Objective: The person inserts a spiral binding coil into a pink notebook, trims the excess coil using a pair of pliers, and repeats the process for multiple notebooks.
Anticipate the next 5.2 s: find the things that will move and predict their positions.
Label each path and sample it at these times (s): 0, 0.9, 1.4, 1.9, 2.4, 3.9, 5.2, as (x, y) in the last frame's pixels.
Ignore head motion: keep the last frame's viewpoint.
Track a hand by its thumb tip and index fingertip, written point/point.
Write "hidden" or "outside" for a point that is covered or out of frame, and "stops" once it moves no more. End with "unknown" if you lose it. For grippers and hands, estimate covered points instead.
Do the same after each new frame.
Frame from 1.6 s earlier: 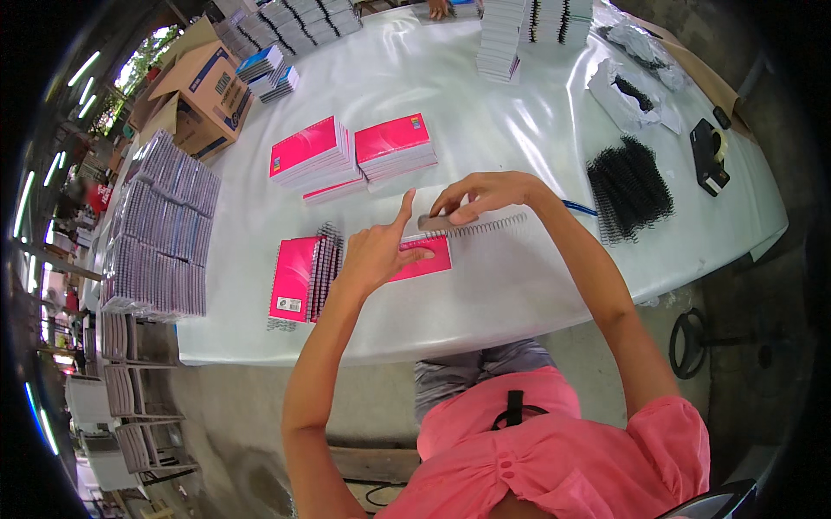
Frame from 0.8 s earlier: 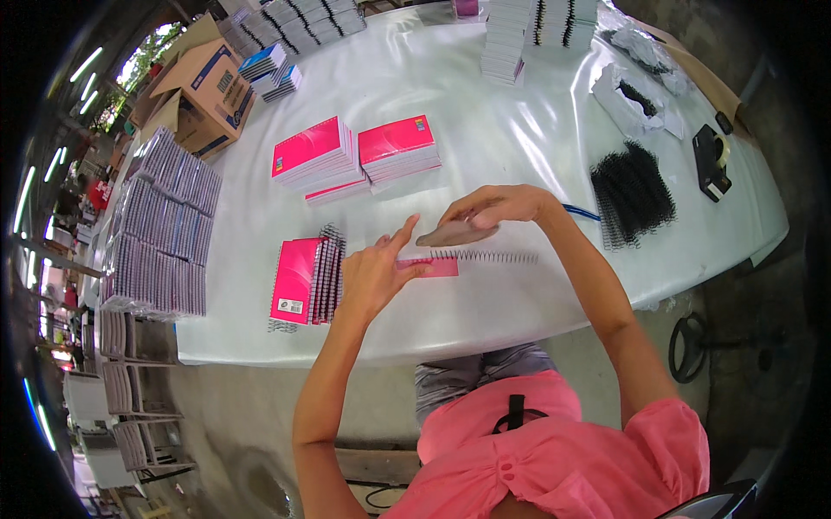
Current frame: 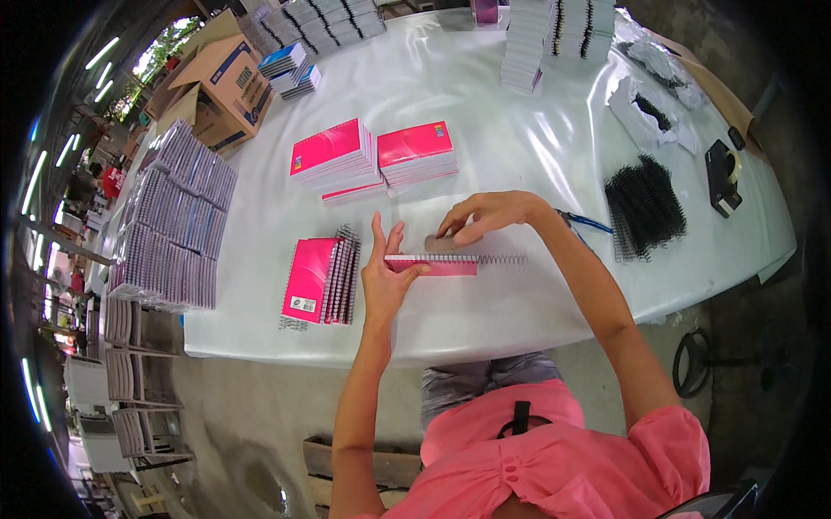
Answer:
pink notebook: (432, 267) (440, 267) (447, 269) (410, 245) (419, 259) (306, 278) (306, 279)
pink notebook: (414, 144) (414, 144) (414, 144) (414, 144) (414, 144) (414, 144) (450, 253)
brown rubbing pad: (448, 241) (434, 239) (456, 216) (461, 208) stops
blue-handled pliers: (576, 222) (576, 222) (576, 222) (567, 230) (459, 301) (512, 259) (512, 259)
black spiral coil: (461, 258) (451, 254) (452, 257) (420, 249) (435, 263) (329, 279) (329, 281)
left hand: (433, 268)/(374, 213) (429, 263)/(375, 219) (422, 266)/(408, 230) (426, 273)/(405, 238) (438, 287)/(417, 254) (306, 279)/(292, 244) (443, 250)/(436, 213)
right hand: (462, 242)/(446, 235) (436, 237)/(426, 235) (456, 228)/(454, 207) (561, 247)/(563, 222) (463, 310)/(460, 284) (372, 274)/(365, 260) (561, 205)/(573, 203)

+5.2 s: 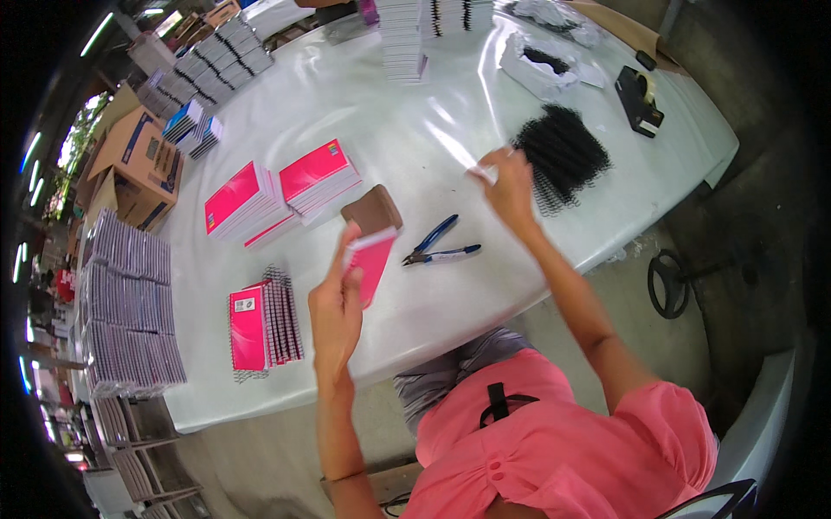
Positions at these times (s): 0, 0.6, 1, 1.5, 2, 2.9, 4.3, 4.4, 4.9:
pink notebook: (369, 263) (377, 292) (380, 292) (362, 303) (379, 294) (369, 286) (367, 291) (367, 291) (334, 269)
brown rubbing pad: (373, 209) (373, 209) (373, 209) (373, 209) (395, 224) (376, 244) (360, 237) (383, 205) (397, 191)
black spiral coil: hidden (506, 157) (428, 247) (434, 252) (427, 257) (395, 254) (369, 284) (369, 285) (333, 259)
left hand: (349, 266)/(334, 232) (375, 291)/(366, 253) (386, 284)/(371, 253) (395, 287)/(384, 251) (378, 298)/(342, 251) (368, 293)/(325, 244) (351, 298)/(298, 262) (348, 302)/(312, 259) (341, 285)/(322, 260)
right hand: (464, 178)/(476, 173) (496, 153)/(497, 149) (404, 269)/(396, 260) (414, 280)/(409, 269) (397, 224)/(374, 219) (388, 242)/(373, 249) (370, 248)/(366, 241) (391, 227)/(386, 211) (436, 256)/(426, 228)

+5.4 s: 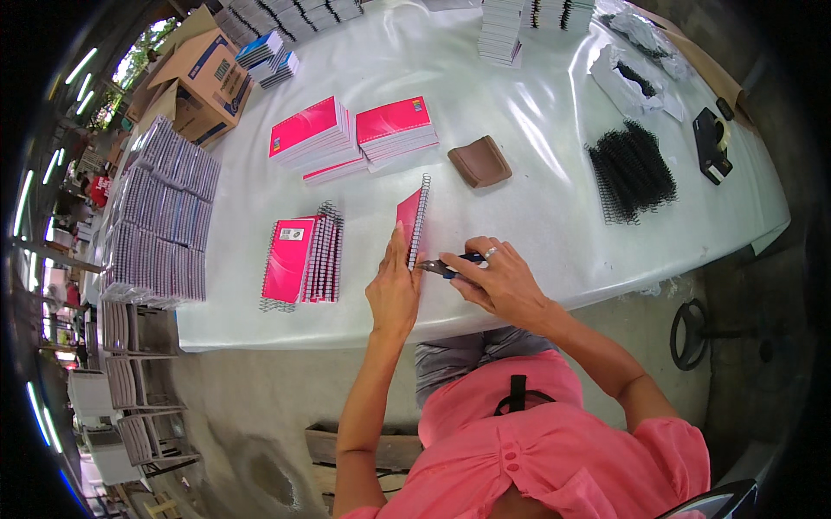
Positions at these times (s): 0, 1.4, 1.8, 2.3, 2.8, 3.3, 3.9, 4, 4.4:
pink notebook: (409, 223) (286, 258) stops
pink notebook: (392, 119) (398, 118) (391, 147) (436, 249) (437, 252) (440, 253) (419, 255) (434, 260) (435, 257)
brown rubbing pad: (479, 162) (479, 162) (479, 162) (479, 162) (479, 162) (479, 162) (479, 162) (479, 162) (471, 207)
blue-handled pliers: (444, 266) (495, 205) stops
black spiral coil: (419, 222) (308, 256) stops
black spiral coil: hidden hidden hidden hidden (561, 151) (489, 212) (505, 224) (499, 250) (489, 237)
left hand: (421, 258)/(396, 223) (315, 297)/(280, 256) (376, 212)/(350, 196) (432, 251)/(438, 213) (443, 245)/(442, 213) (442, 247)/(445, 214) (457, 258)/(460, 219) (456, 273)/(465, 238) (442, 262)/(423, 205)
right hand: (458, 282)/(447, 255) (415, 113)/(440, 113) (418, 164)/(427, 168) (587, 153)/(596, 149) (555, 156)/(550, 149) (475, 227)/(465, 224) (464, 246)/(467, 238) (485, 212)/(478, 198) (486, 202)/(467, 191)

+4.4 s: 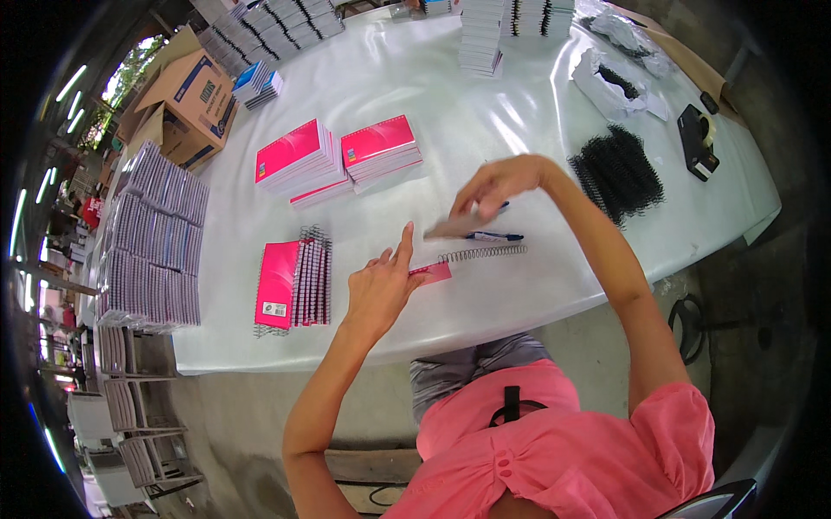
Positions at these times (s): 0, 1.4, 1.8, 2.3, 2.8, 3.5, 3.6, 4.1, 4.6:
pink notebook: (423, 276) (409, 248) (405, 243) (411, 241) (414, 240) (417, 241) (417, 242) (418, 246) (382, 224)
brown rubbing pad: (457, 224) (429, 223) (425, 215) (423, 215) (415, 208) (397, 220) (397, 216) (467, 168) (467, 168)
blue-handled pliers: (488, 234) (488, 234) (488, 234) (488, 234) (488, 234) (488, 234) (488, 234) (476, 212) (480, 217)
black spiral coil: (476, 253) (451, 237) (419, 229) (435, 228) (416, 226) (419, 230) (417, 233) (417, 237) (383, 216)
left hand: (431, 280)/(409, 225) (414, 256)/(386, 191) (405, 243)/(357, 187) (402, 238)/(349, 199) (399, 241)/(353, 200) (403, 240)/(349, 200) (398, 239)/(355, 202) (393, 248)/(391, 218) (372, 244)/(359, 214)
right hand: (471, 219)/(452, 208) (438, 216)/(427, 217) (437, 209)/(421, 210) (437, 208)/(422, 209) (427, 209)/(415, 211) (410, 216)/(403, 213) (417, 214)/(411, 208) (480, 237)/(481, 207) (478, 235)/(477, 204)

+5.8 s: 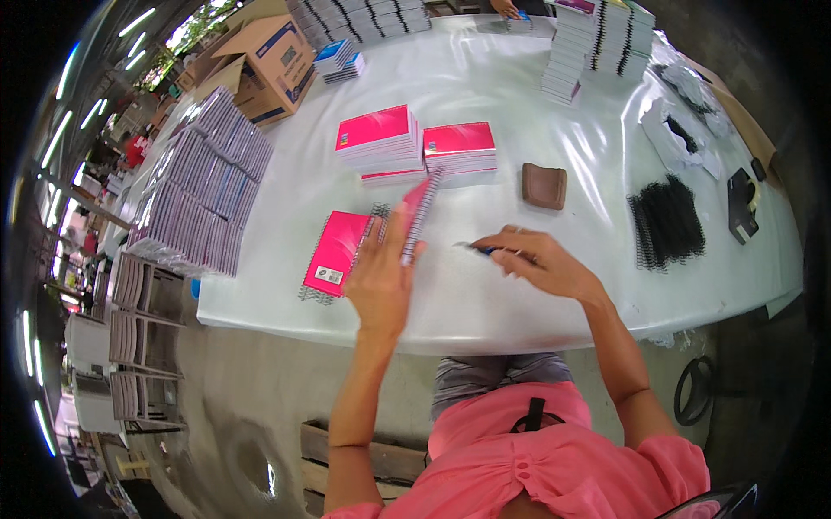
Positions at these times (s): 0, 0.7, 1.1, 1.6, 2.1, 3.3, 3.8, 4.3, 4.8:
pink notebook: (414, 218) (308, 231) (334, 255) stops
pink notebook: (458, 139) (458, 139) (458, 139) (461, 140) (474, 132) (455, 268) (459, 266) (461, 264) (482, 269)
blue-handled pliers: (488, 250) (533, 239) stops
black spiral coil: (423, 215) (276, 238) (356, 259) stops
black spiral coil: hidden hidden hidden hidden hidden (630, 217) (551, 248) (550, 257) (537, 264)
left hand: (413, 244)/(395, 205) (264, 234)/(284, 201) (328, 250)/(320, 222) (332, 240)/(314, 205) (438, 221)/(395, 176) (507, 261)/(505, 231) (509, 266)/(501, 229) (511, 267)/(511, 224) (496, 275)/(498, 224)
right hand: (494, 259)/(478, 246) (339, 246)/(319, 222) (438, 206)/(431, 198) (478, 136)/(496, 134) (496, 136)/(506, 132) (624, 197)/(626, 187) (518, 250)/(515, 244) (522, 259)/(520, 249) (541, 206)/(532, 186)

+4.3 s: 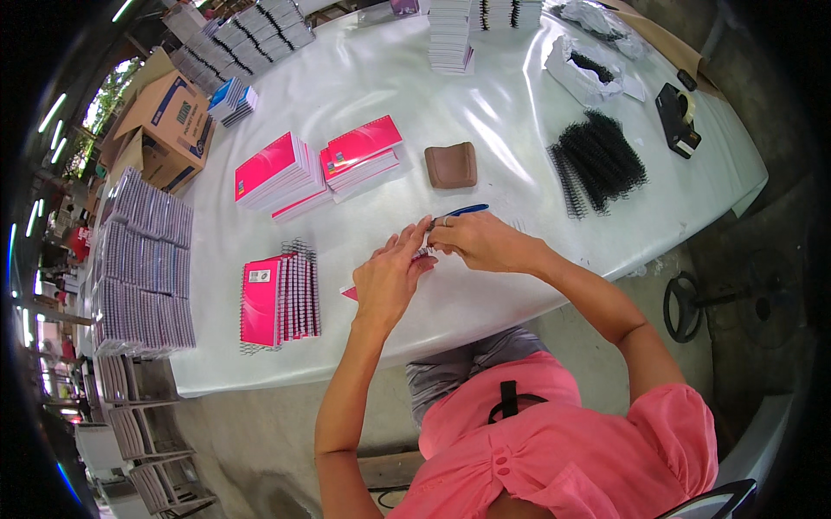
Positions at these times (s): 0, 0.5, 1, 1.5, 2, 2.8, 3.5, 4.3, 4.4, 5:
pink notebook: (384, 275) (408, 272) (398, 264) (393, 263) (383, 270) (390, 274) (370, 245) (255, 270) (255, 300) (261, 301)
brown rubbing pad: (451, 166) (446, 164) (410, 227) (403, 224) (392, 239) (382, 221) (440, 169) stops
blue-handled pliers: (457, 214) (457, 214) (457, 214) (457, 214) (457, 214) (457, 214) (415, 260) (424, 222) (445, 211) (467, 220)
black spiral coil: (473, 239) (462, 249) (421, 235) (405, 239) (400, 253) (396, 262) (376, 235) (271, 269) (264, 291) (282, 297)
left hand: (434, 262)/(422, 219) (423, 274)/(410, 223) (401, 265)/(363, 208) (393, 268)/(353, 211) (376, 271)/(317, 232) (367, 277)/(329, 236) (374, 267)/(353, 235) (280, 301)/(257, 262) (270, 319)/(249, 280) (298, 347)/(265, 301)
right hand: (443, 251)/(438, 242) (451, 188)/(438, 171) (420, 212)/(412, 220) (411, 216)/(401, 224) (400, 220)/(397, 228) (399, 218)/(396, 217) (435, 269)/(427, 238) (424, 239)/(422, 221) (448, 225)/(446, 207) (387, 127)/(402, 119)

